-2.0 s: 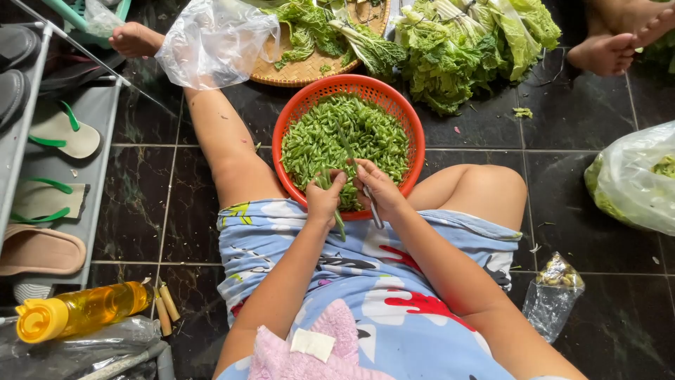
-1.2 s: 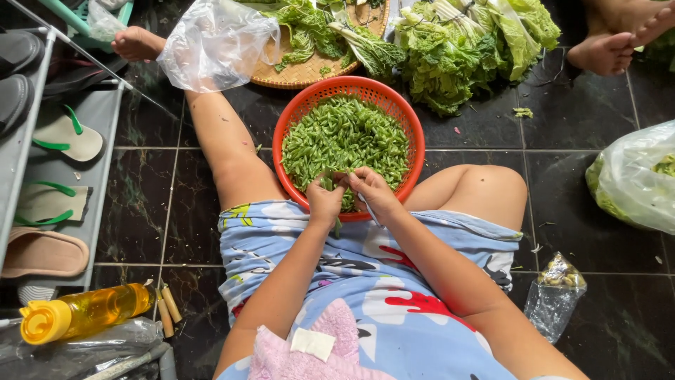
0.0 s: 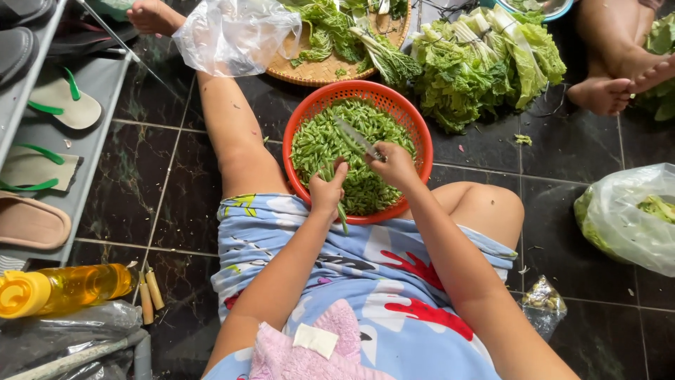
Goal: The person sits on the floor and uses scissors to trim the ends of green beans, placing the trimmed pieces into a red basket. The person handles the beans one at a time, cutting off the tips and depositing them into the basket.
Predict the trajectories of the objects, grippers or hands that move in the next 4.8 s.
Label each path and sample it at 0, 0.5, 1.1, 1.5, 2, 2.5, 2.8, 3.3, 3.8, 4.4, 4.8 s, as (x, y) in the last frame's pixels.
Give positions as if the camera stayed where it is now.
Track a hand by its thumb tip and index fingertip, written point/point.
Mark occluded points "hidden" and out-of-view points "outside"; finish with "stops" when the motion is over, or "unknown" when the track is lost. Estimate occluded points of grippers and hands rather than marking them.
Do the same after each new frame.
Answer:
small steel knife: (369, 148) (377, 146) (367, 187) (362, 188) (363, 188) (355, 183) (361, 190) (358, 187) (356, 187) (360, 188) (353, 179)
left hand: (346, 164)/(342, 169) (337, 163)/(325, 153) (359, 180)/(353, 171) (355, 180)/(349, 176) (357, 180)/(351, 178) (356, 179)/(347, 178) (359, 182)/(350, 179) (349, 176)/(341, 177) stops
right hand: (367, 159)/(368, 151) (379, 157)/(380, 140) (368, 180)/(359, 162) (363, 183)/(357, 167) (365, 183)/(357, 169) (356, 184)/(353, 172) (360, 180)/(357, 176) (358, 186)/(352, 171) (357, 183)/(352, 173) (360, 184)/(353, 172) (355, 185)/(351, 168)

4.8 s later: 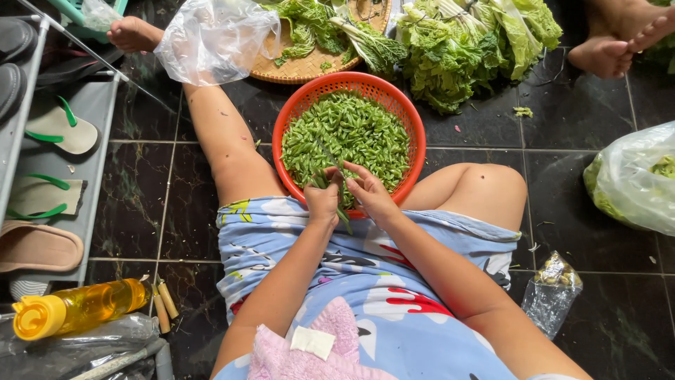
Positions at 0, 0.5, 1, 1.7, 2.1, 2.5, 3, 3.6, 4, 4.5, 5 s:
small steel knife: (345, 173) (344, 175) (345, 177) (352, 180) (354, 181) (353, 179) (345, 172) (360, 177) (339, 174) stops
right hand: (346, 179)/(342, 162) (347, 179)/(342, 163) (348, 181)/(341, 164) (353, 175)/(345, 162) (352, 177)/(345, 161) (352, 178)/(345, 162) (350, 181)/(344, 162) (358, 167)/(351, 161) (347, 181)/(341, 159) stops

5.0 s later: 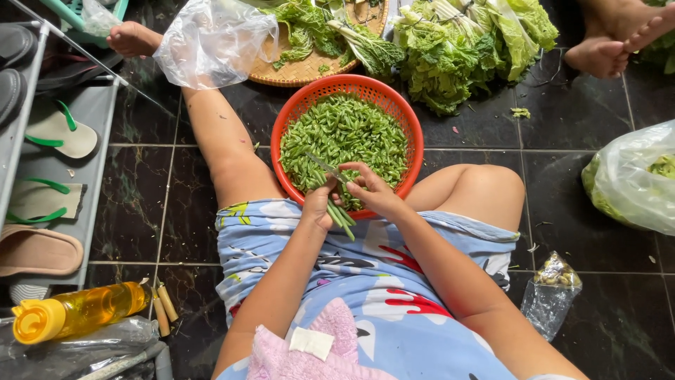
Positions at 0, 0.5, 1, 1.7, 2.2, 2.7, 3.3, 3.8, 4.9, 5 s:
small steel knife: (339, 175) (339, 177) (356, 162) (338, 179) (339, 174) (339, 176) (340, 175) (338, 177) (342, 172) (342, 171)
left hand: (337, 175)/(335, 178) (340, 179)/(334, 181) (355, 183)/(351, 178) (341, 176)/(335, 179) (344, 183)/(339, 183) (340, 177)/(335, 180) (345, 180)/(339, 181) (341, 178)/(336, 177) (348, 180)/(342, 177) (350, 180)/(344, 173)
right hand: (347, 182)/(340, 168) (349, 184)/(340, 165) (357, 167)/(355, 155) (349, 184)/(340, 163) (348, 181)/(343, 164) (347, 184)/(340, 166) (349, 182)/(340, 165) (348, 184)/(339, 166) (349, 180)/(345, 163) (351, 178)/(347, 164)

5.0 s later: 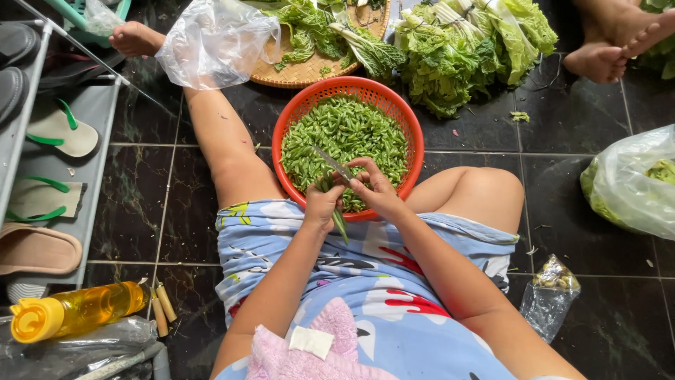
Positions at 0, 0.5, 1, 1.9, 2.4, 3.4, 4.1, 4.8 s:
small steel knife: (343, 172) (348, 182) (347, 180) (347, 181) (358, 184) (353, 186) (353, 181) (355, 188)

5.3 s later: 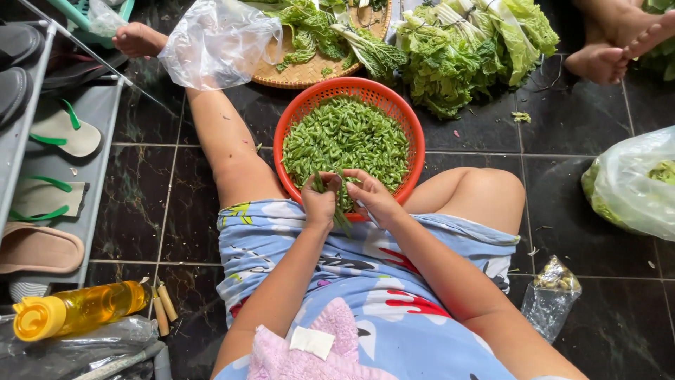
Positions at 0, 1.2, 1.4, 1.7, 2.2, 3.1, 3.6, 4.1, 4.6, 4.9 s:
right hand: (347, 185)/(341, 173) (348, 184)/(340, 165) (349, 183)/(341, 166) (354, 175)/(346, 166) (348, 184)/(341, 169) (355, 178)/(348, 164) (352, 177)/(349, 169) (348, 184)/(342, 166) (355, 174)/(351, 168) (351, 182)/(342, 170)

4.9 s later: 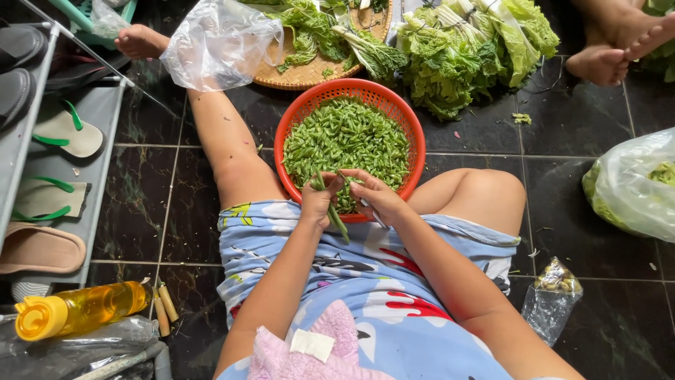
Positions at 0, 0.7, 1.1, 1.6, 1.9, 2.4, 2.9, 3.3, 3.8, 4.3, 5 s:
left hand: (345, 176)/(337, 176) (353, 181)/(345, 178) (341, 175)/(336, 176) (352, 178)/(344, 177) (344, 174)/(337, 175) (344, 173)/(337, 173) (342, 173)/(335, 174) (345, 173)/(337, 172) (344, 172)/(338, 173) (345, 174)/(338, 174) (343, 184)/(343, 164)

